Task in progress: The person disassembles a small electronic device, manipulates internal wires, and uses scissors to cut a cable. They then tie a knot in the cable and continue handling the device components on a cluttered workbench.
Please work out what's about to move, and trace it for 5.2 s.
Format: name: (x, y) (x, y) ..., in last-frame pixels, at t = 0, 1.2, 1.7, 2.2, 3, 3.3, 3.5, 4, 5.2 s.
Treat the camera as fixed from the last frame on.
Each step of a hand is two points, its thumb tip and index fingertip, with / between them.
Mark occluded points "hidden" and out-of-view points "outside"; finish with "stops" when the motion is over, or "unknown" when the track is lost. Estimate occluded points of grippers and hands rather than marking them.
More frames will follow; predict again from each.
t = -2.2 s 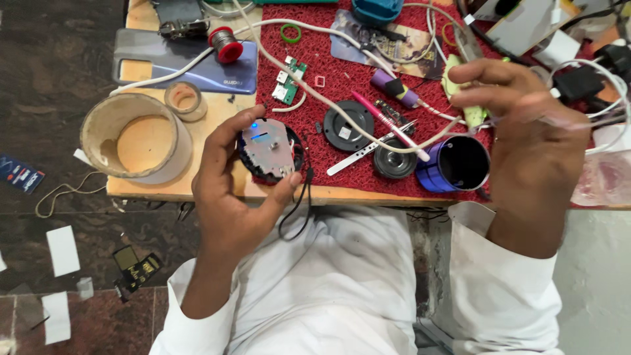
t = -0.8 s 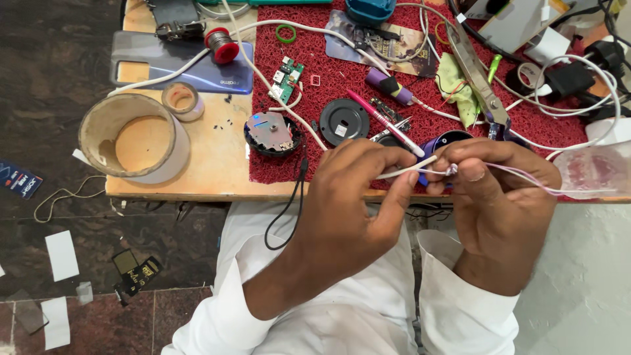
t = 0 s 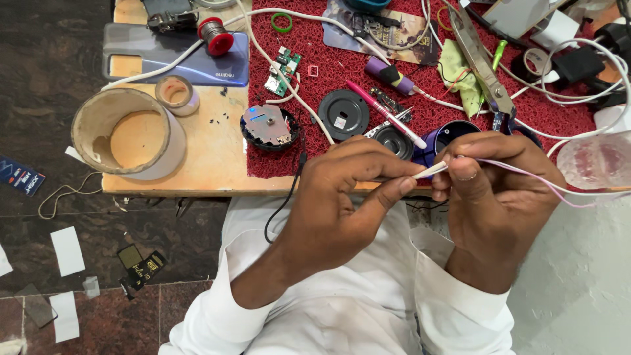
white cable with pink and white wires: (426, 173) (414, 171) (413, 183) (404, 178) (397, 181) (394, 179) (396, 187) (395, 183) (392, 189)
left hand: (411, 186)/(418, 171) (408, 177)/(406, 141) (401, 184)/(375, 181) (397, 181)/(358, 179) (399, 188)/(377, 166) (396, 187)/(364, 168) (397, 197)/(365, 181) (395, 191)/(375, 170) (405, 193)/(376, 192)
right hand: (459, 160)/(465, 156) (457, 152)/(453, 161) (452, 166)/(456, 163) (440, 173)/(451, 172) (427, 168)/(437, 160) (430, 172)/(434, 167) (438, 177)/(436, 171) (438, 179)/(428, 166) (409, 196)/(426, 177)

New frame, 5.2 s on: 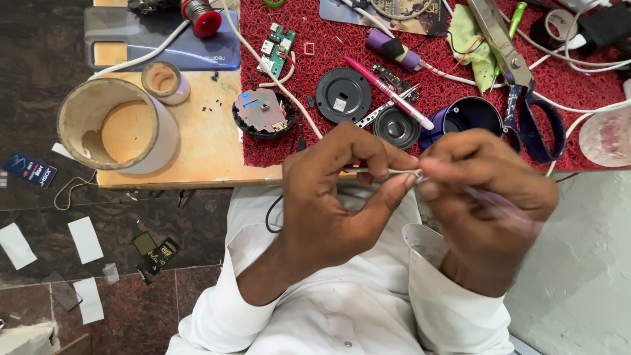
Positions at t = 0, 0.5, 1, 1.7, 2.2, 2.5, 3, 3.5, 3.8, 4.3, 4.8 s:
white cable with pink and white wires: (396, 172) (396, 177) (316, 142) (384, 208) (386, 185) (379, 188) (361, 183) (282, 116) (265, 119) (269, 69) (306, 105)
left hand: (410, 176)/(377, 177) (416, 187)/(393, 165) (426, 193)/(432, 170) (422, 222)/(417, 200) (405, 192)/(408, 168) (401, 200)/(392, 163) (375, 192)/(354, 170) (300, 122)/(300, 87) (268, 121)/(273, 101) (274, 117)/(267, 101) (271, 139)/(232, 80)
right hand: (417, 179)/(435, 157) (442, 167)/(443, 161) (445, 184)/(424, 189) (499, 193)/(481, 218) (486, 205)/(465, 157) (414, 193)/(427, 179) (397, 184)/(407, 177) (328, 117)/(330, 105) (305, 112)/(313, 106) (304, 129)/(310, 116) (373, 80)/(369, 73)

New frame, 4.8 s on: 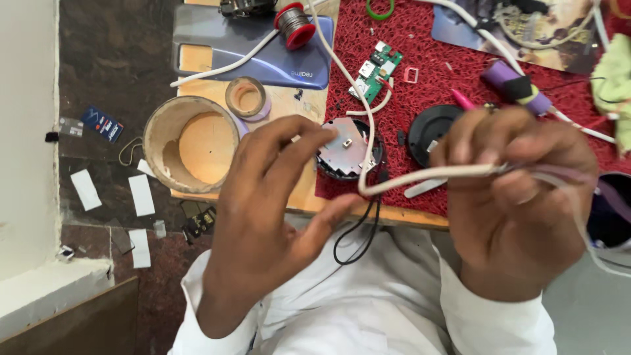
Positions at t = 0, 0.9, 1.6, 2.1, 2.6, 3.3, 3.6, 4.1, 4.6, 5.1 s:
round black speaker base with circuit board and strap: (348, 147) (336, 157) (324, 188) (336, 190) (340, 198) (342, 195) (352, 191) (363, 192) (357, 204) (358, 202)
white cable with pink and white wires: (409, 177) (454, 103) (418, 116) (421, 135) (428, 143) (424, 151) (418, 159) (424, 175) (468, 168) (428, 188)
left hand: (356, 199)/(327, 132) (347, 168)/(326, 121) (336, 203)/(340, 141) (344, 205)/(347, 142) (336, 225)/(338, 147) (383, 231)/(345, 143) (369, 227)/(370, 151) (375, 229)/(382, 157) (384, 238)/(379, 162) (384, 231)/(374, 164)
right hand: (515, 178)/(511, 163) (412, 169)/(418, 159) (407, 190)/(415, 179) (398, 209)/(407, 198) (405, 217)/(409, 208) (400, 226)/(407, 213) (401, 239)/(411, 220) (410, 231)/(419, 228) (409, 226)/(423, 234) (396, 246)/(427, 249)

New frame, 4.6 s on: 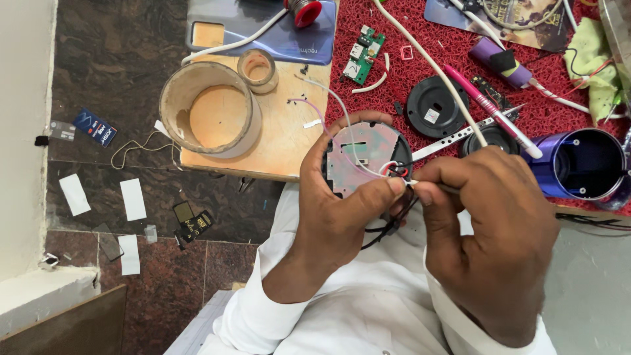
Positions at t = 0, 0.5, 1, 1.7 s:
round black speaker base with circuit board and strap: (367, 160) (367, 159) (382, 163) (374, 160)
white cable with pink and white wires: (466, 114) (431, 140) (450, 143) (450, 152)
left hand: (393, 187)/(384, 124) (392, 183)/(380, 127) (404, 195)/(396, 132) (397, 186)/(394, 132)
right hand: (415, 175)/(429, 179) (404, 195)/(432, 193) (431, 189)/(446, 202) (429, 206)/(465, 190)

